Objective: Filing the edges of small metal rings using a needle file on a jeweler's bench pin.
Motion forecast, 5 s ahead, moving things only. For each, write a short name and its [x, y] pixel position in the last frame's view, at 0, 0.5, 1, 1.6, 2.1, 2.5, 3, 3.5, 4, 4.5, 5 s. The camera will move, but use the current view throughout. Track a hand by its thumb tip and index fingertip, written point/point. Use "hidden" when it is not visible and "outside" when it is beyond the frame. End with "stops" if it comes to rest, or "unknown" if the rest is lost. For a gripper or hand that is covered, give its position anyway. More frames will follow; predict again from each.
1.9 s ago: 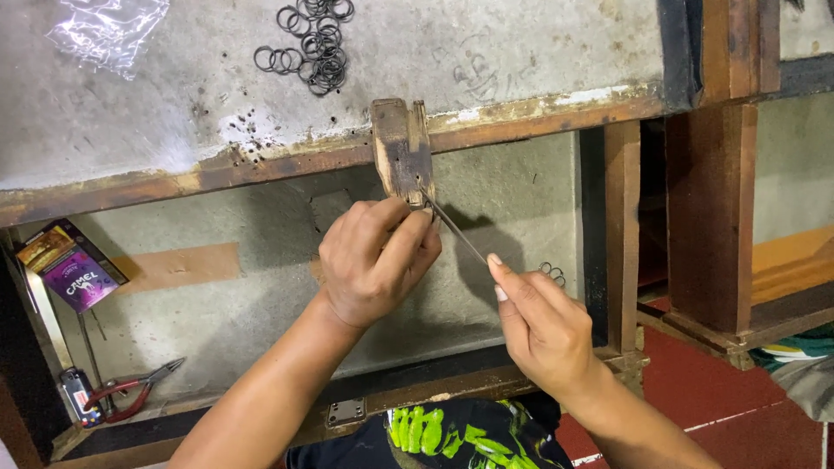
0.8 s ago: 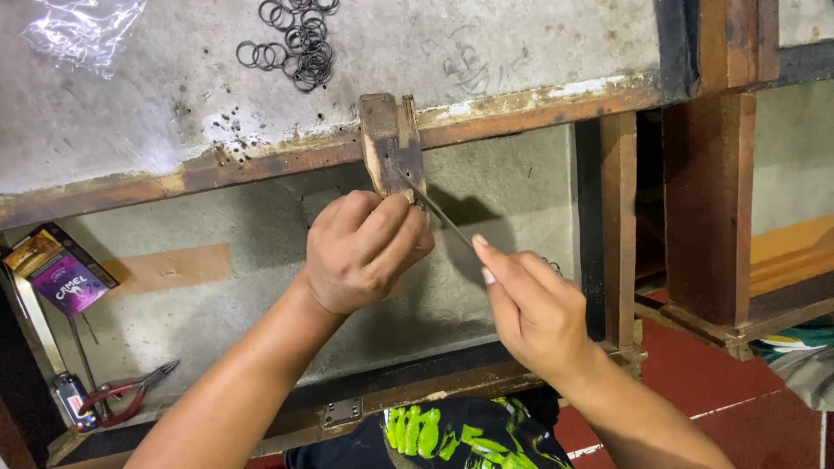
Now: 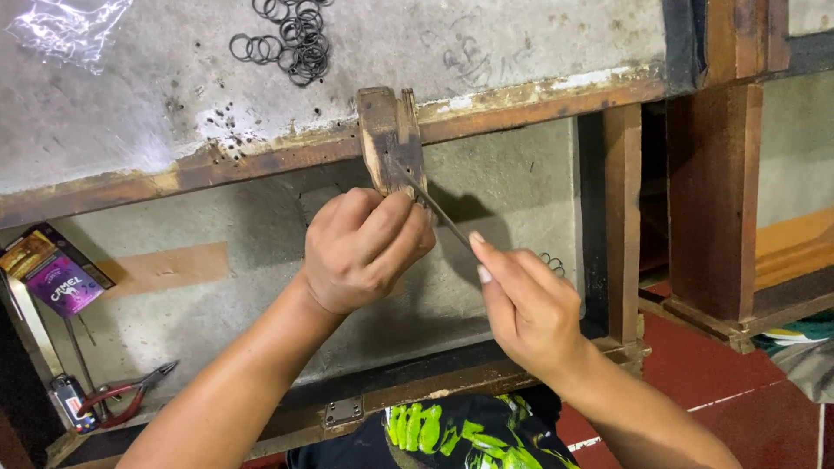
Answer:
metal needle file: [451, 225] [439, 209] [445, 211] [445, 218] [447, 217] [430, 192] [447, 200] [481, 254] [445, 210] [436, 200] [429, 190]
left hand: [418, 213]/[419, 218] [419, 214]/[420, 218] [424, 215]/[420, 219] [423, 213]/[421, 217] [428, 216]/[420, 220] [426, 214]/[424, 218] [427, 216]/[420, 220] [422, 215]/[422, 215] [436, 220]/[425, 210] [419, 213]/[423, 217] [415, 213]/[419, 217]
right hand: [491, 267]/[471, 247] [476, 254]/[456, 231] [481, 255]/[461, 227] [485, 263]/[464, 240] [489, 263]/[466, 240] [474, 244]/[451, 220] [488, 253]/[469, 228] [508, 296]/[505, 263] [485, 263]/[478, 236] [485, 247]/[458, 226] [480, 237]/[453, 215]

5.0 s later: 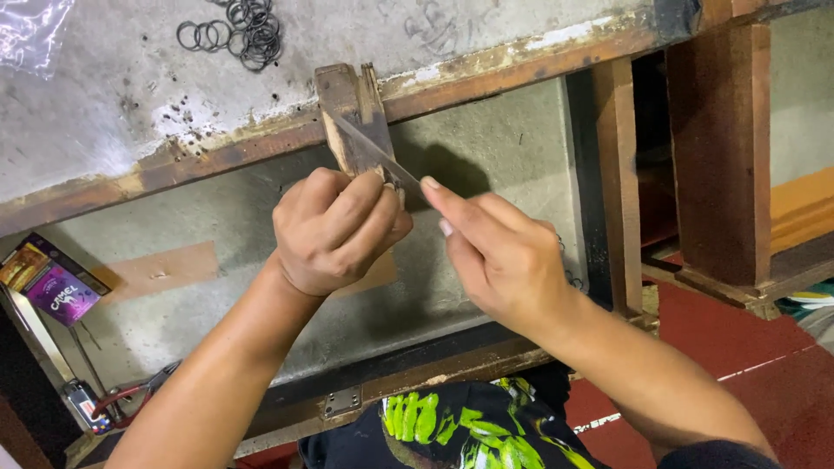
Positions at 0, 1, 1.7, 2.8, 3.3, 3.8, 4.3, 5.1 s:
metal needle file: [399, 172] [396, 168] [422, 200] [461, 249] [459, 234] [456, 205] [458, 223] [454, 215]
small dark metal ring: [388, 180] [390, 180] [391, 179] [454, 359] [455, 346] [398, 207] [393, 193] [392, 192]
left hand: [383, 197]/[389, 201] [380, 195]/[389, 202] [383, 193]/[389, 201] [460, 382]/[446, 357] [457, 364]/[447, 352] [406, 219]/[391, 216] [400, 199]/[388, 203] [394, 196]/[390, 204]
right hand: [458, 217]/[425, 196] [453, 219]/[425, 195] [476, 248]/[448, 226] [478, 346]/[468, 348] [477, 333]/[467, 334] [486, 267]/[474, 214] [492, 275]/[484, 236] [500, 255]/[474, 230]

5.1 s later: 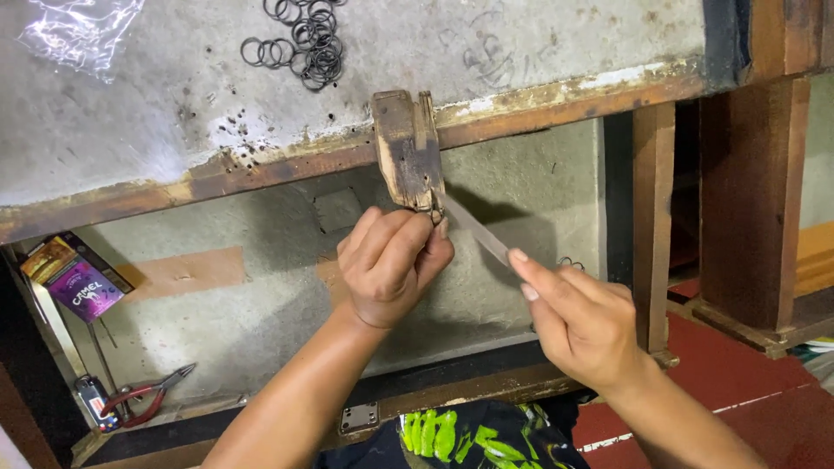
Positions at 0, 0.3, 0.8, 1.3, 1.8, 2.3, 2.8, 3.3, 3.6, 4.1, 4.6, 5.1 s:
metal needle file: [491, 242] [467, 222] [472, 229] [524, 241] [548, 262] [559, 269] [549, 237] [538, 241] [490, 231] [501, 246] stops
small dark metal ring: [435, 216] [436, 217] [437, 216] [476, 310] [490, 340] [500, 345] [499, 333] [483, 287] [452, 223] [453, 218] stops
left hand: [436, 220]/[432, 228] [435, 219]/[431, 227] [435, 219]/[434, 227] [474, 331]/[470, 322] [483, 356]/[481, 347] [493, 357]/[483, 341] [482, 339]/[485, 328] [461, 292]/[477, 296] [441, 226]/[456, 234] [439, 223]/[441, 230] [439, 221]/[442, 230] [437, 219]/[449, 237]
right hand: [534, 285]/[512, 259] [515, 266]/[489, 242] [511, 272]/[493, 245] [503, 309]/[483, 288] [510, 346]/[503, 338] [519, 351]/[517, 347] [512, 330]/[508, 342] [520, 311]/[500, 284] [519, 268]/[507, 232] [535, 282]/[528, 250] [542, 271]/[528, 246] [540, 277]/[534, 248]

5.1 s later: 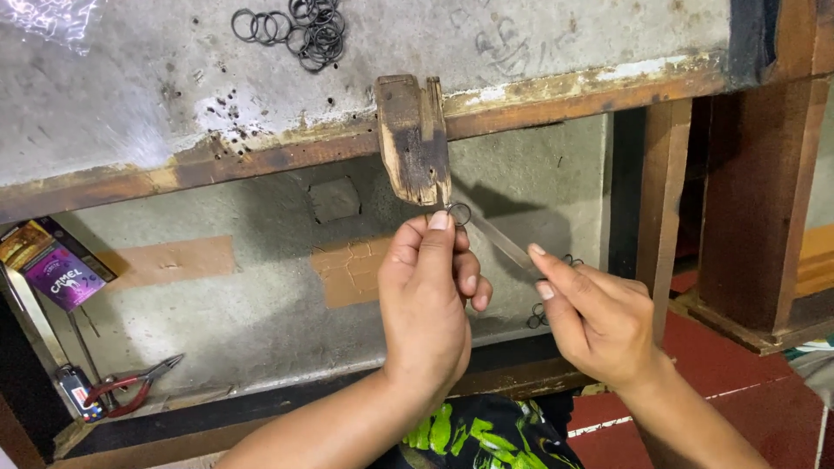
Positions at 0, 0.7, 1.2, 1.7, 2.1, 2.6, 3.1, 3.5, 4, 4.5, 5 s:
metal needle file: [511, 249] [505, 251] [512, 256] [503, 249] [495, 248] [491, 223] [470, 202] [506, 231] [489, 233] [495, 220] [492, 224]
right hand: [544, 282]/[540, 252] [544, 280]/[522, 255] [542, 297]/[537, 265] [534, 283]/[511, 262] [525, 269]/[507, 253] [522, 248]/[511, 231] [509, 240]/[498, 222] [534, 264]/[521, 249] [521, 259]/[505, 234] [534, 242]/[511, 218] [535, 243]/[509, 228]

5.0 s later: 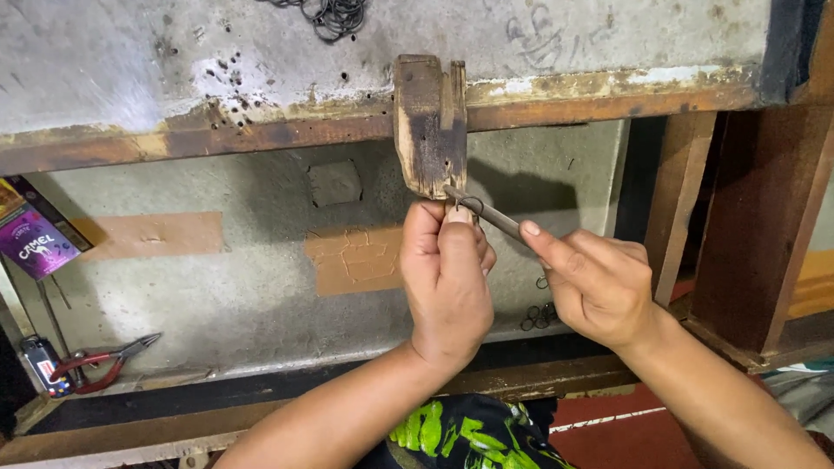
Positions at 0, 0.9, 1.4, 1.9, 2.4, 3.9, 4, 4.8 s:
metal needle file: [506, 224] [493, 216] [495, 219] [498, 220] [488, 210] [493, 216] [486, 211] [485, 191]
right hand: [548, 247]/[524, 229] [543, 238]/[511, 220] [543, 238]/[513, 218] [533, 238]/[513, 215] [525, 231]/[503, 206] [531, 237]/[511, 213] [519, 232]/[501, 208] [525, 224]/[509, 197]

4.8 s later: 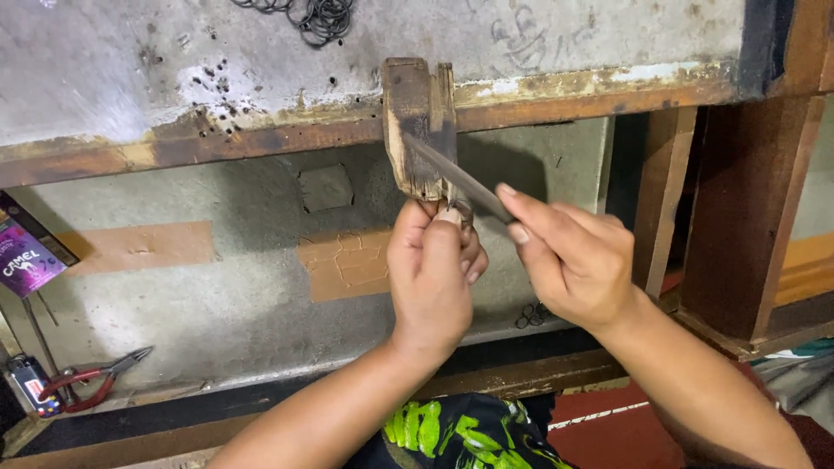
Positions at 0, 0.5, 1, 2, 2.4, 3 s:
metal needle file: [474, 190] [494, 223] [484, 211] [576, 251] [559, 249] [542, 288]
small dark metal ring: [460, 212] [451, 211] [455, 210] [536, 310] [541, 315] [527, 300]
left hand: [456, 218]/[460, 231] [452, 215]/[445, 227] [453, 214]/[449, 225] [534, 342]/[526, 316] [545, 344]/[531, 320] [529, 317]/[520, 316]
right hand: [514, 222]/[498, 195] [526, 243]/[511, 220] [523, 235]/[504, 210] [548, 300]/[530, 278] [539, 298]/[517, 288] [538, 304]/[528, 283]

